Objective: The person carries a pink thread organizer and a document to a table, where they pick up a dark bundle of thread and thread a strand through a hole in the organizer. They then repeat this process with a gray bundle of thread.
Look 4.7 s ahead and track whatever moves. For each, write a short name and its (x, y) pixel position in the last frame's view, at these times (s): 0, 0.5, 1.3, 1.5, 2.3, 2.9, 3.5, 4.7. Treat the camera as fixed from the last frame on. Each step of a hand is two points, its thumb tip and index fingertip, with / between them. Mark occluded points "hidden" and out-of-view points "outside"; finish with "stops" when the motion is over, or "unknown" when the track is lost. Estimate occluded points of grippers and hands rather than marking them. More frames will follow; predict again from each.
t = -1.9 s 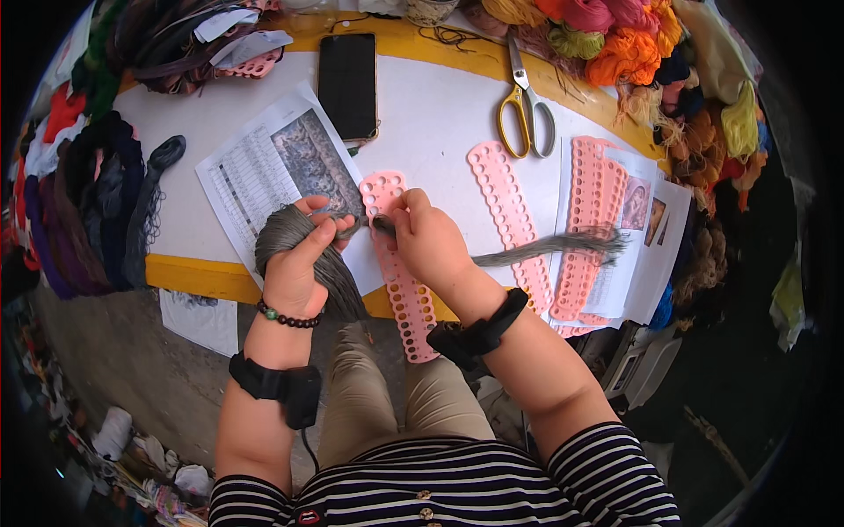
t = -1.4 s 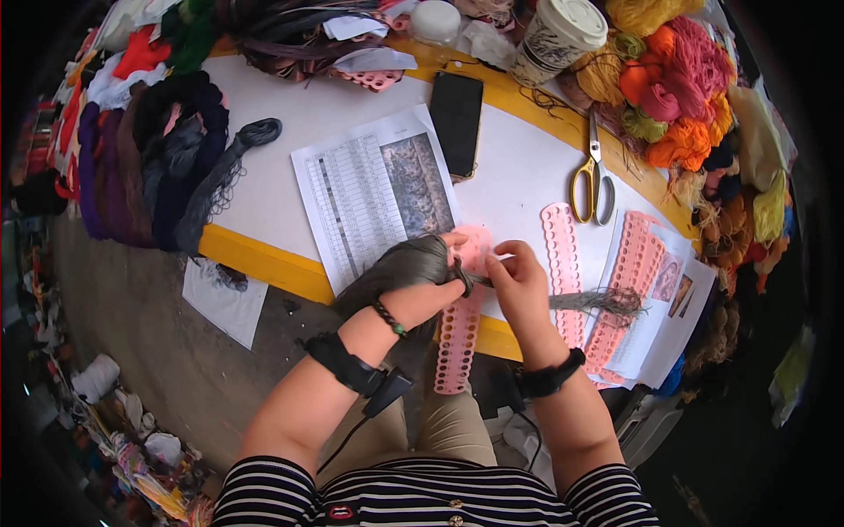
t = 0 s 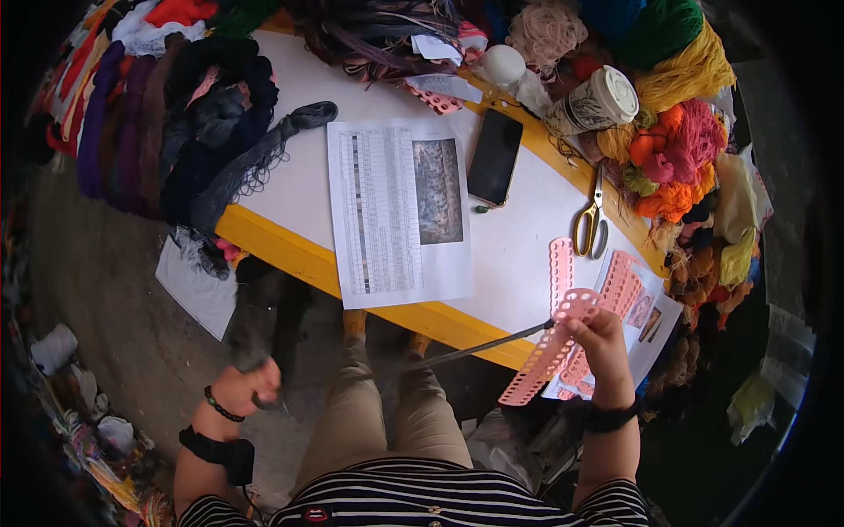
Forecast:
pink thread organizer: (550, 348) (532, 310) stops
gray thread skein: (251, 345) (275, 359) (245, 327) (251, 285) (276, 226) (281, 229) stops
thin gray thread strand: (481, 347) (476, 300) (501, 287) stops
left hand: (265, 371)/(274, 378) (264, 377)/(273, 387) (252, 321)/(268, 323) (258, 283)/(276, 279) (310, 213)/(294, 183) (334, 219)/(299, 191) (334, 220)/(303, 196) (321, 214)/(304, 195)
right hand: (568, 324)/(563, 320) (535, 276)/(558, 252) (411, 308)/(414, 278) (410, 308)/(412, 278) (411, 306)/(422, 264) (410, 305)/(428, 267) (408, 306)/(425, 270) (374, 295)/(410, 243)

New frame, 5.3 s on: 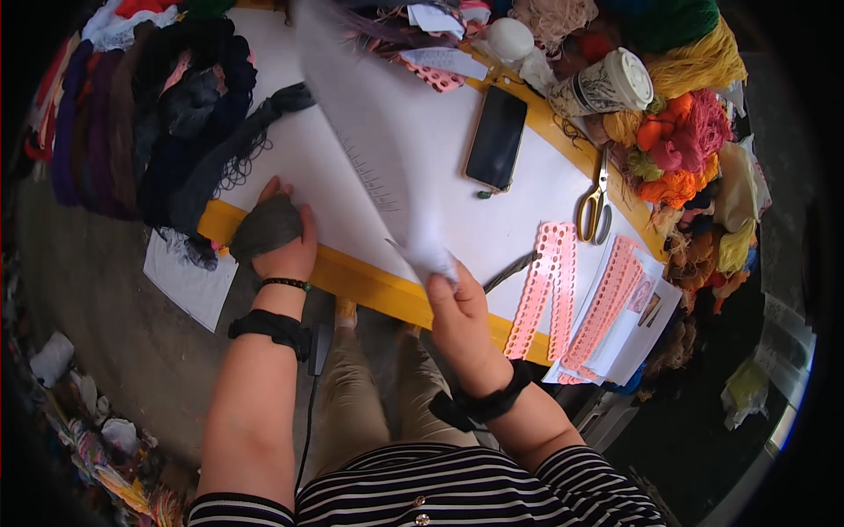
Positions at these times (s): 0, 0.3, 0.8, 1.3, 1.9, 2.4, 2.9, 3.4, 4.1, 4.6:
gray thread skein: (266, 227) (262, 228) (262, 229) (264, 229) (264, 230) (262, 231) (263, 231) (264, 232) (263, 232) (222, 252)
printed color chart document: (382, 165) (397, 200) (385, 196) (384, 192) (379, 196) stops
right hand: (423, 270)/(413, 241) (434, 260)/(415, 246) (451, 291)/(412, 296) (382, 257)/(396, 208) unknown

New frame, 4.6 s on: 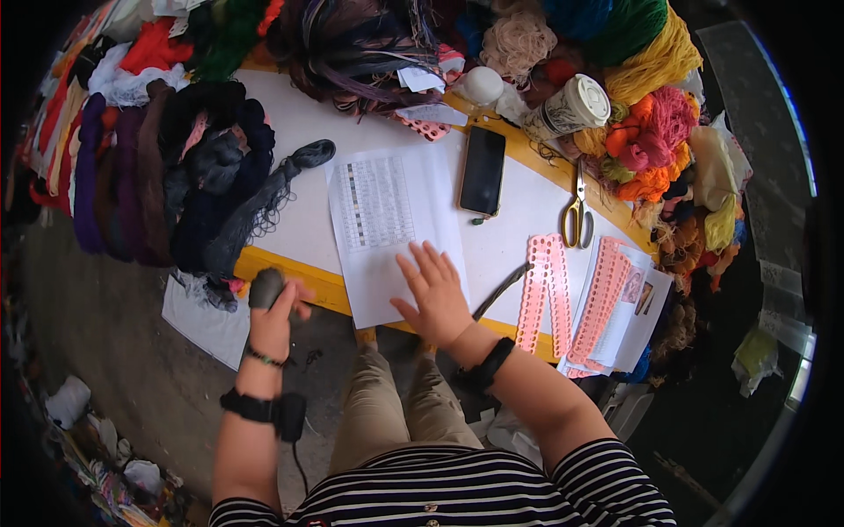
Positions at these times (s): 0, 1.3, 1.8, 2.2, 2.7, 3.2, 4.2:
gray thread skein: (266, 289) (238, 485) outside outside (70, 254) hidden hidden
left hand: (291, 285)/(301, 287) (262, 432)/(259, 406) outside unknown
right hand: (395, 302)/(400, 254) outside outside outside (19, 291)/(23, 275) unknown

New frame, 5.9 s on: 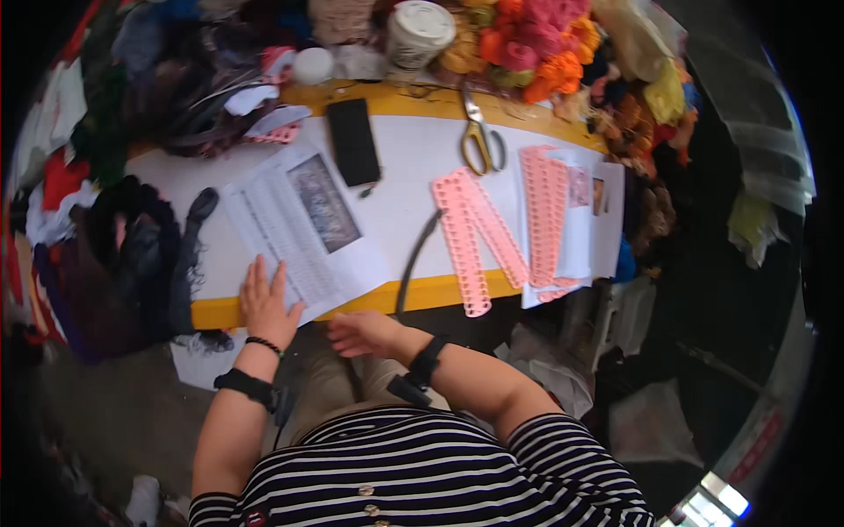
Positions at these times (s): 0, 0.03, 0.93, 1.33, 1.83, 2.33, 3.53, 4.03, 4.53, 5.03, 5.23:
thin black thread bundle: hidden hidden hidden hidden hidden hidden hidden hidden (109, 226) (55, 324) (78, 286)
left hand: (293, 307)/(276, 265) (297, 306)/(281, 263) (297, 306)/(284, 266) (269, 305)/(257, 279) (223, 383)/(221, 376) (224, 361)/(225, 351) (220, 378)/(215, 369) (132, 258)/(130, 252) (106, 230)/(101, 225) (72, 228)/(64, 212) (117, 210)/(101, 189)
right hand: (339, 313)/(333, 323) (340, 318)/(338, 327) (347, 291)/(336, 258) (362, 282)/(356, 246) (493, 279)/(515, 260) (435, 317)/(440, 309) (467, 291)/(467, 292) (492, 303)/(490, 307) (357, 282)/(361, 260) (26, 298)/(37, 280) (31, 319)/(56, 278)

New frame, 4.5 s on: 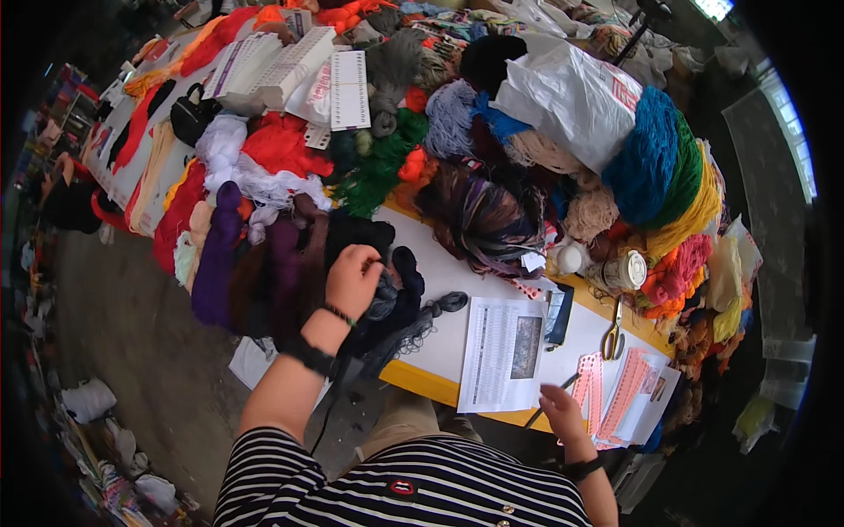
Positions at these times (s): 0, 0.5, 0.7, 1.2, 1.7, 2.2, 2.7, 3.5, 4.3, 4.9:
large black thread skein: (356, 233) (356, 233) (364, 237) (332, 145) (533, 516) outside outside outside outside outside
thin black thread bundle: (384, 267) (503, 386) (561, 381) (602, 397) (666, 493) outside outside outside outside outside
left hand: (376, 268)/(375, 260) (393, 262)/(390, 240) (364, 244)/(357, 213) (304, 180)/(286, 155) outside/(550, 522) outside outside outside (350, 525)/outside outside
right hand: (540, 402)/(543, 390) (558, 378)/(544, 365) (624, 404)/(603, 386) (599, 418)/(586, 403) outside/(628, 514) outside outside outside outside outside

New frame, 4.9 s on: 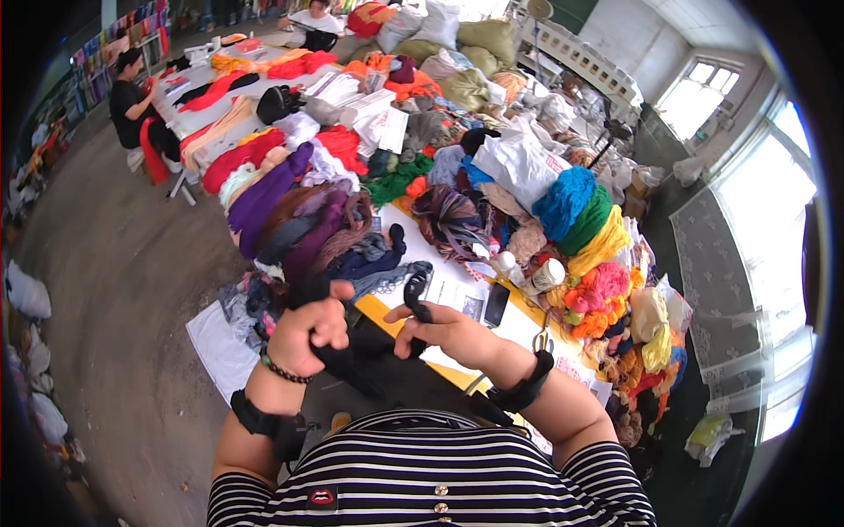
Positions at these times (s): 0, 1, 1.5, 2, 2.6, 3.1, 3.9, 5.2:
large black thread skein: (336, 336) (335, 304) (327, 306) (329, 305) (331, 300) (345, 291) (359, 305) hidden
thin black thread bundle: (417, 306) (362, 305) hidden hidden hidden hidden hidden hidden
left hand: (328, 298)/(348, 287) (357, 309)/(360, 295) (348, 304)/(353, 308) (352, 314)/(349, 314) (360, 308)/(356, 305) (366, 297)/(374, 292) (386, 318)/(384, 315) (469, 363)/(468, 358)
right hand: (406, 323)/(388, 324) (369, 316)/(364, 317) (381, 313)/(377, 316) (368, 311)/(367, 316) (370, 313)/(372, 315) (395, 311)/(395, 291) (397, 325)/(392, 325) (476, 391)/(476, 384)

